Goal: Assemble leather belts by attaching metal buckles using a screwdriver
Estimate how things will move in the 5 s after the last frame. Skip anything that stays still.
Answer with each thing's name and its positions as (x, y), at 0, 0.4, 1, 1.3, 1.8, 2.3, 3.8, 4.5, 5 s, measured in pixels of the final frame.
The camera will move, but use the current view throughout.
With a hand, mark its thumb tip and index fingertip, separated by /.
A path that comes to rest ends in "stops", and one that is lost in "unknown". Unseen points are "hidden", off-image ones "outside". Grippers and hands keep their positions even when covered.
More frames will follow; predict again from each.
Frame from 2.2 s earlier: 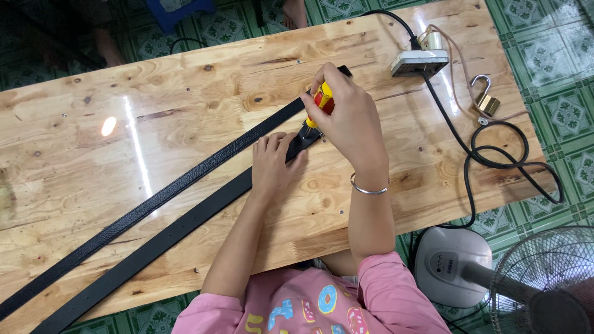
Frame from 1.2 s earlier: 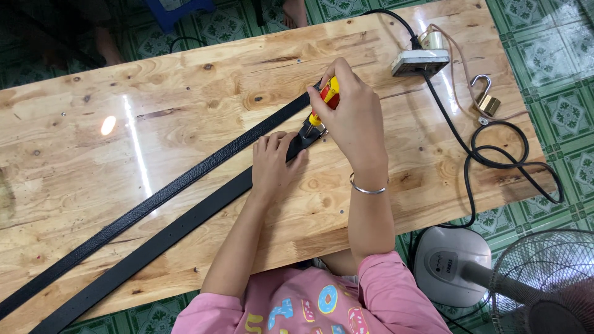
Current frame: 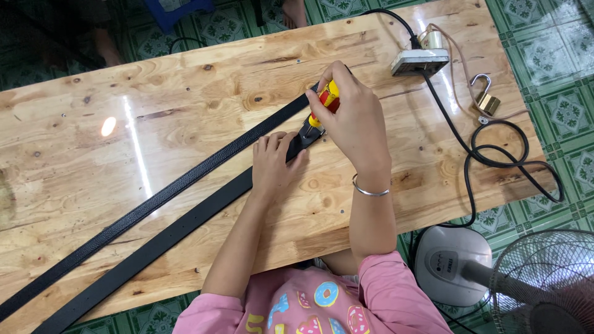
yellow and red screwdriver: (323, 105) (321, 105) (321, 105) (321, 106) (319, 107) (320, 106) (357, 105) (369, 105) (365, 112)
black belt with pin buckle: (184, 225) (184, 225) (184, 225) (184, 225) (184, 225) (184, 225) (189, 225) (200, 233) (202, 232)
left hand: (305, 150)/(294, 133) (303, 151)/(295, 134) (304, 151)/(295, 134) (304, 150)/(294, 135) (304, 150)/(294, 134) (303, 151)/(294, 134) (308, 161)/(304, 141) (320, 174)/(317, 153) (321, 174)/(321, 151)
right hand: (310, 91)/(325, 91) (309, 110)/(316, 92) (313, 109)/(316, 89) (313, 109)/(318, 89) (312, 107)/(319, 90) (310, 110)/(317, 93) (360, 95)/(368, 85) (375, 95)/(384, 84) (362, 107)/(373, 92)

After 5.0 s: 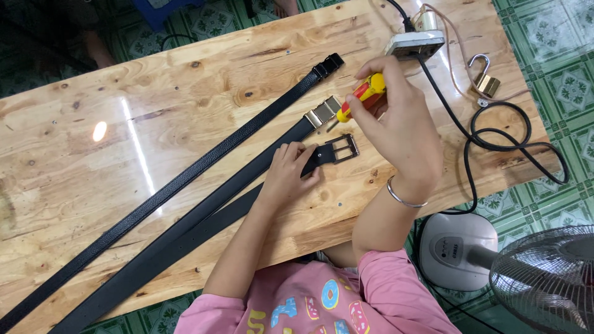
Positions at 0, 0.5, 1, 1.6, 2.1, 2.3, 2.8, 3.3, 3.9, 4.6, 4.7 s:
yellow and red screwdriver: (355, 102) (370, 116) (379, 115) (383, 115) (378, 114) (372, 116) (357, 115) (357, 110) stops
left hand: (317, 168)/(316, 144) (329, 166)/(325, 147) (329, 167)/(329, 158) (327, 166)/(329, 154) (334, 161)/(329, 151) stops
right hand: (351, 97)/(361, 80) (368, 110)/(372, 95) (385, 102)/(389, 93) (388, 101)/(390, 94) (372, 114)/(379, 90) (355, 124)/(362, 106) (339, 120)/(349, 116) stops

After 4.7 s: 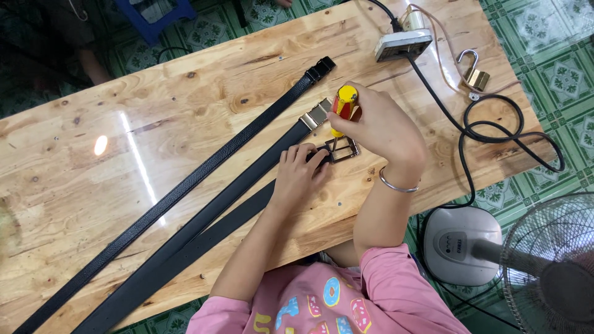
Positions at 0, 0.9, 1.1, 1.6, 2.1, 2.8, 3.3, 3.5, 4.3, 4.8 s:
yellow and red screwdriver: (343, 111) (334, 115) (335, 114) (401, 80) (370, 82) (371, 80) (375, 86) (375, 86) (433, 213) (411, 206)
textured belt with black buckle: (176, 193) (176, 193) (176, 193) (176, 193) (176, 193) (171, 184) (162, 204) (160, 206) (156, 214) (157, 215)
left hand: (327, 161)/(325, 154) (326, 164)/(323, 156) (326, 166)/(323, 158) (322, 166)/(322, 156) (312, 156)/(312, 144) (319, 82)/(301, 69) (307, 97)/(292, 64) (291, 163)/(271, 121) (268, 209)/(246, 167) (269, 211)/(251, 169)
right hand: (330, 118)/(343, 115) (323, 121)/(335, 114) (318, 121)/(332, 117) (432, 80)/(415, 74) (398, 88)/(388, 82) (397, 87)/(391, 78) (405, 81)/(389, 83) (399, 82)/(388, 86) (538, 248)/outside (499, 244)/(442, 199)

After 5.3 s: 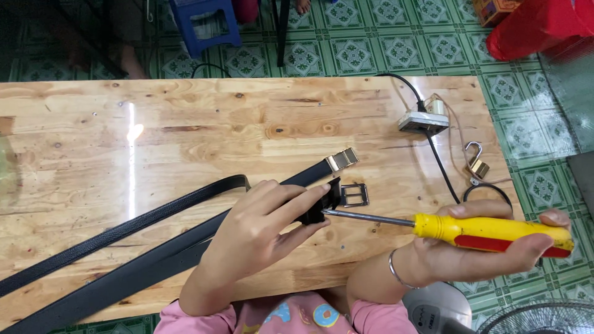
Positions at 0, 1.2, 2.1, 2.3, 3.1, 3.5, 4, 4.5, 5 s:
yellow and red screwdriver: (450, 229) (435, 200) (442, 178) (451, 207) (372, 197) (371, 196) (368, 195) (367, 198) (373, 203)
left hand: (324, 223)/(324, 188) (339, 242)/(342, 202) (331, 231)/(334, 194) (327, 229)/(327, 213) (329, 235)/(325, 218) (330, 234)/(320, 214) (329, 234)/(318, 213) (326, 236)/(308, 223) (326, 239)/(302, 222)
right hand: (548, 244)/(541, 212) (518, 187)/(496, 164) (483, 171)/(486, 146) (500, 162)/(486, 148) (339, 196)/(330, 188) (338, 194)/(328, 187) (335, 193)/(325, 186) (334, 199)/(325, 188) (338, 205)/(328, 194)

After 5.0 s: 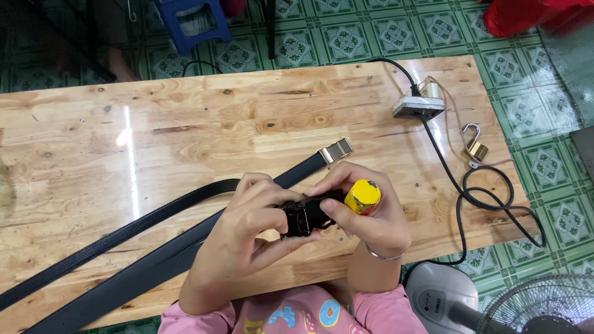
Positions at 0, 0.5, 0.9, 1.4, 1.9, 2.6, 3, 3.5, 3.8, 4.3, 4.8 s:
yellow and red screwdriver: (361, 199) (361, 199) (365, 209) (366, 213) (372, 236) (379, 251) (423, 211) (370, 211) (371, 207) (373, 203) (400, 171)
textured belt with black buckle: (161, 213) (160, 214) (160, 214) (157, 216) (157, 216) (161, 215) (143, 231) (144, 240) (164, 217) (183, 202) (179, 208)
left hand: (314, 238)/(286, 223) (319, 240)/(297, 231) (253, 230)/(283, 181) (285, 245)/(303, 216) (308, 255)/(314, 215) (322, 241)/(325, 219) (292, 213)/(298, 187) (344, 172)/(348, 160) (357, 114)/(354, 101) (338, 133)/(329, 107) (323, 181)/(309, 158)
right hand: (325, 202)/(314, 192) (323, 203)/(315, 194) (325, 202)/(320, 197) (326, 210)/(321, 208) (333, 225)/(326, 220) (341, 231)/(334, 227) (448, 175)/(434, 167) (382, 169)/(376, 166) (389, 169)/(384, 164) (393, 165)/(390, 159) (415, 171)/(399, 163)

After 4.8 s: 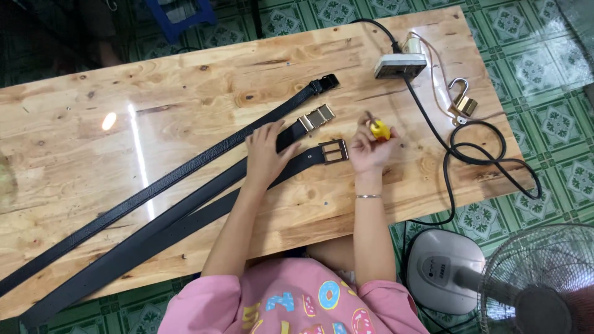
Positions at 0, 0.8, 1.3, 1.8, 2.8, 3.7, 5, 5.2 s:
yellow and red screwdriver: (378, 129) (381, 107) (360, 110) (336, 115) (378, 100) (353, 121) (347, 125) (336, 130)
left hand: (299, 145)/(283, 122) (280, 147)/(271, 137) (315, 144)/(309, 139) (323, 165)/(309, 141) (319, 164)/(320, 155) (314, 168)/(301, 154) stops
right hand: (393, 127)/(376, 120) (396, 119)/(380, 110) (379, 114)/(363, 114) (363, 114)/(350, 112) (394, 102)/(386, 97) (367, 106)/(374, 98) (347, 120)/(366, 99) (328, 132)/(350, 109)

